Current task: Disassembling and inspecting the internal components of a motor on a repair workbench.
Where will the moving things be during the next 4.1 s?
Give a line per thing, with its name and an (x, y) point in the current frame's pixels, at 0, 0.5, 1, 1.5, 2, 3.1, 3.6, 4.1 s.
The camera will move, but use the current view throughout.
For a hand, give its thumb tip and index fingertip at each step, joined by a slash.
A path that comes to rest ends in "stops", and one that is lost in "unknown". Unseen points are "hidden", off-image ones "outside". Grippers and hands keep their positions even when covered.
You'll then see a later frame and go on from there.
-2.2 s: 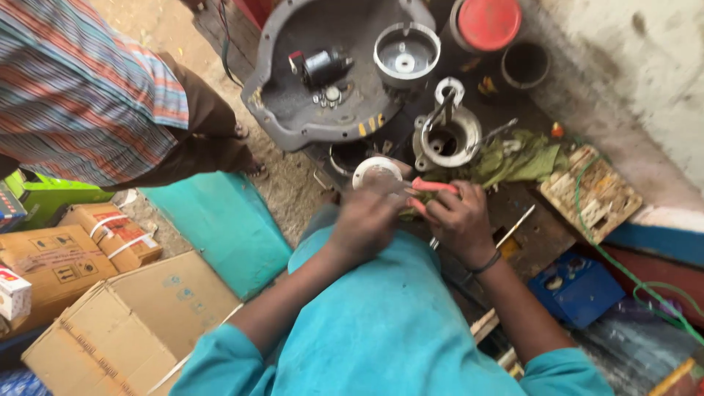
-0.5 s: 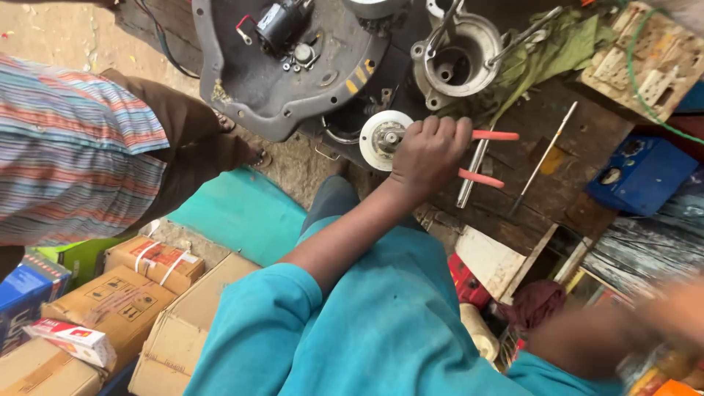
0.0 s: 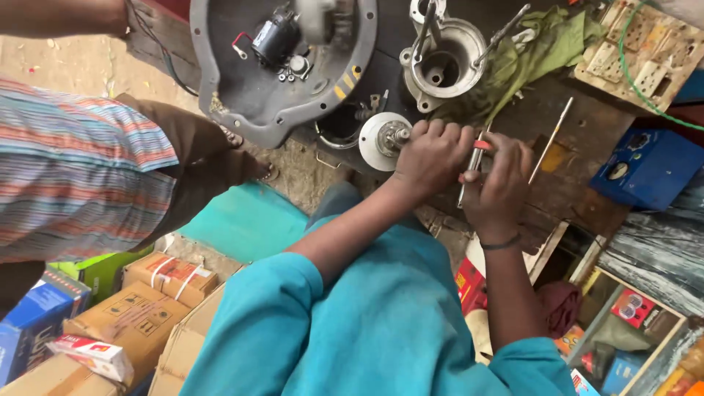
red-handled pliers: (473, 157) (444, 161) (439, 166) (443, 166) (438, 166) (428, 178) (417, 174) (417, 171)
motor armature with pinion gear and round plate: (387, 141) (391, 146) (392, 161) (391, 153) (403, 157) (387, 155) (380, 161) (379, 155)
left hand: (468, 151)/(459, 141) (404, 181)/(390, 145) (396, 170)/(393, 133) (405, 158)/(399, 137) (414, 166)/(403, 139) (394, 159)/(384, 134) (396, 171)/(373, 142) (401, 159)/(364, 138)
right hand: (463, 168)/(485, 137) (454, 173)/(484, 150) (462, 176)/(475, 170) (438, 181)/(456, 174) (449, 181)/(474, 183) (428, 188)/(448, 190) (435, 195)/(449, 197) (426, 191)/(430, 185)

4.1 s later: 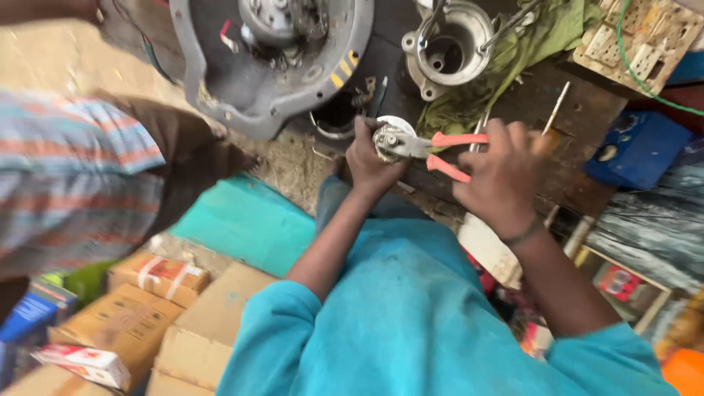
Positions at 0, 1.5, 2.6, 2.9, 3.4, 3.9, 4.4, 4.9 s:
red-handled pliers: (433, 152) (440, 143) (456, 155) (444, 149) (442, 156) (455, 156) (449, 168) (474, 151)
left hand: (416, 142)/(379, 123) (418, 143)/(397, 115) (398, 140)/(373, 120) (404, 142)/(380, 118) (406, 148)/(387, 121) (408, 147)/(386, 123) (414, 152)/(391, 125) (411, 151)/(391, 126)
right hand: (444, 171)/(448, 165) (444, 168)/(458, 157) (468, 172)/(450, 166) (460, 171)/(443, 160) (457, 181)/(435, 170) (475, 176)/(450, 172) (469, 190)/(444, 174) (480, 187)/(458, 172)

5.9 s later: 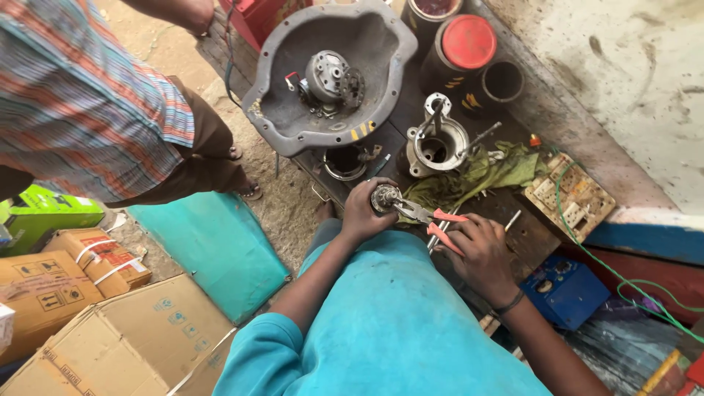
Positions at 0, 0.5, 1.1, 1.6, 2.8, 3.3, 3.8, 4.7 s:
red-handled pliers: (433, 221) (417, 206) (417, 209) (413, 207) (403, 211) (398, 208) (410, 213) (410, 217)
motor armature with pinion gear and round plate: (385, 197) (372, 191) (375, 193) (379, 198) (375, 196) (369, 194) (380, 197) (383, 197)
left hand: (395, 213)/(391, 187) (384, 203)/(381, 178) (388, 209)/(386, 182) (392, 212)/(387, 188) (393, 206)/(379, 187) (389, 201)/(372, 187) (388, 214)/(375, 188) (399, 195)/(383, 182)
right hand: (442, 250)/(445, 233) (424, 232)/(430, 217) (423, 238)/(432, 223) (423, 231)/(424, 215) (400, 239)/(412, 227) (401, 237)/(404, 227) (412, 239)/(411, 229) (410, 236)/(403, 227)

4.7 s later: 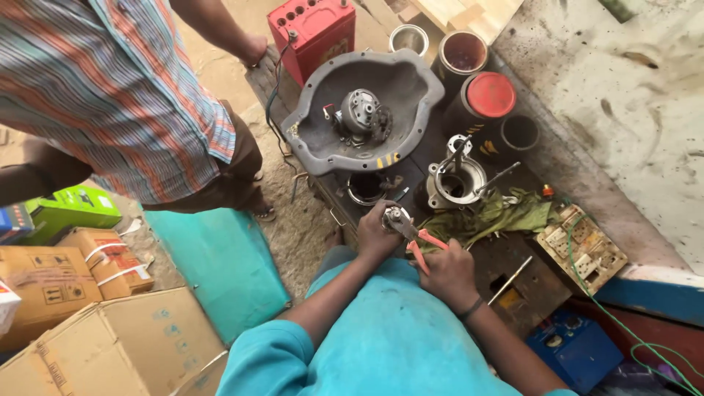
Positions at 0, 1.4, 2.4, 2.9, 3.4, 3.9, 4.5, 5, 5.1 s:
red-handled pliers: (418, 240) (404, 235) (484, 263) (506, 254) (497, 246) (500, 238) (506, 242) (513, 244) (516, 249)
motor armature with pinion gear and round plate: (394, 218) (381, 215) (444, 237) (447, 227) (444, 224) (443, 222) (443, 222) (445, 227) (447, 231)
left hand: (410, 217)/(396, 203) (393, 231)/(386, 206) (456, 250)/(453, 226) (464, 237)/(454, 216) (461, 226)/(446, 212) (462, 227)/(447, 212) (456, 226)/(445, 210) (458, 238)/(448, 217) (458, 241)/(450, 221)
right hand: (417, 258)/(410, 248) (420, 253)/(420, 240) (466, 279)/(474, 279) (488, 270)/(478, 267) (477, 263)/(466, 257) (475, 261)/(471, 260) (476, 263)/(473, 265) (493, 270)/(476, 250) (494, 274)/(477, 253)

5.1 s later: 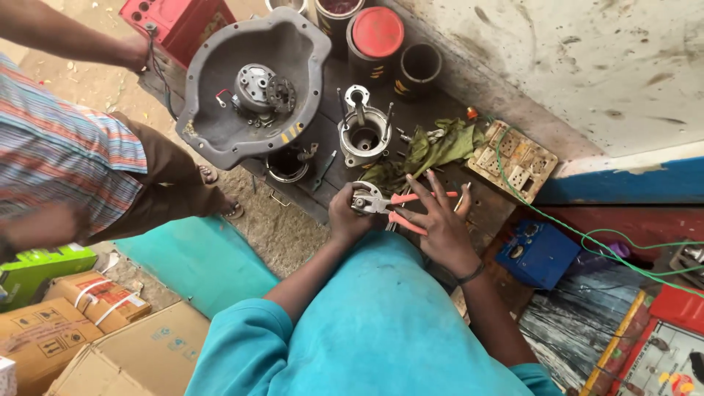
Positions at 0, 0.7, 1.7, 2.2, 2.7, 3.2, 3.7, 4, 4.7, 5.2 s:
red-handled pliers: (394, 208) (424, 221) (413, 217) stops
motor armature with pinion gear and round plate: (364, 198) (359, 200) (358, 198) (359, 199) (362, 205) (361, 204) (364, 213) (367, 219) (379, 210) (371, 212)
small metal bearing puller: hidden hidden hidden (434, 183) (443, 211) (424, 212) (434, 202) (433, 204) (431, 209) (426, 203)
left hand: (378, 204)/(364, 187) (374, 206)/(362, 191) (373, 202)/(360, 186) (371, 211)/(360, 188) (373, 215)/(364, 191) (373, 216)/(363, 192) (373, 224)/(367, 201) (376, 232)/(372, 208) (388, 224)/(380, 200) (381, 231)/(371, 203)
right hand: (416, 225)/(393, 211) (416, 233)/(418, 236) (429, 172)/(433, 166) (431, 178)/(435, 175) (456, 202)/(450, 208) (419, 211)/(415, 212) (430, 202)/(438, 193) (420, 206)/(434, 196) (432, 219)/(435, 213) (424, 220)/(429, 217)

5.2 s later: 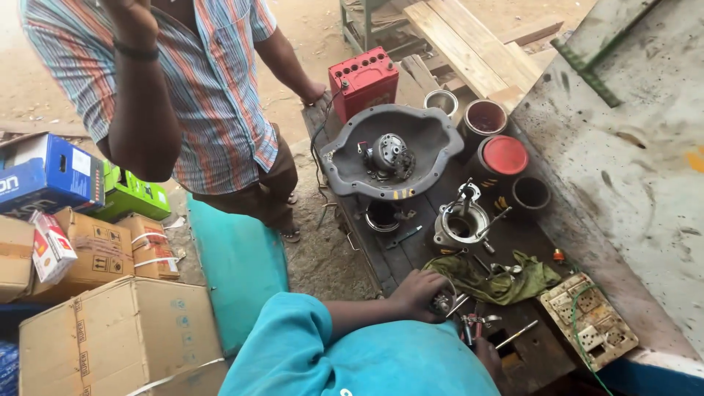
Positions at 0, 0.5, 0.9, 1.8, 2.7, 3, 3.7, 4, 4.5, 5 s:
motor armature with pinion gear and round plate: (442, 299) (438, 303) (434, 304) (434, 315) (440, 307) (442, 304) (437, 298) (438, 296) (436, 293) (442, 292)
small metal bearing puller: (475, 326) (469, 333) (464, 333) (465, 341) (464, 326) (465, 324) (468, 323) (471, 321) (471, 321) (475, 312)
left hand: (442, 321)/(446, 291) (440, 319)/(445, 295) (437, 323)/(442, 297) (434, 337)/(440, 305) (440, 330)/(447, 292) (442, 328)/(448, 291) (446, 319)/(440, 291) (448, 319)/(440, 289) (446, 319)/(440, 286) (446, 318)/(450, 285)
right hand: (466, 340)/(471, 341) (475, 334)/(473, 335) (471, 334)/(469, 335) (483, 333)/(470, 335) (487, 323)/(469, 327) (492, 324)/(474, 328) (492, 321)/(477, 349) (497, 320)/(482, 350) (500, 321)/(486, 350) (511, 312)/(496, 332)

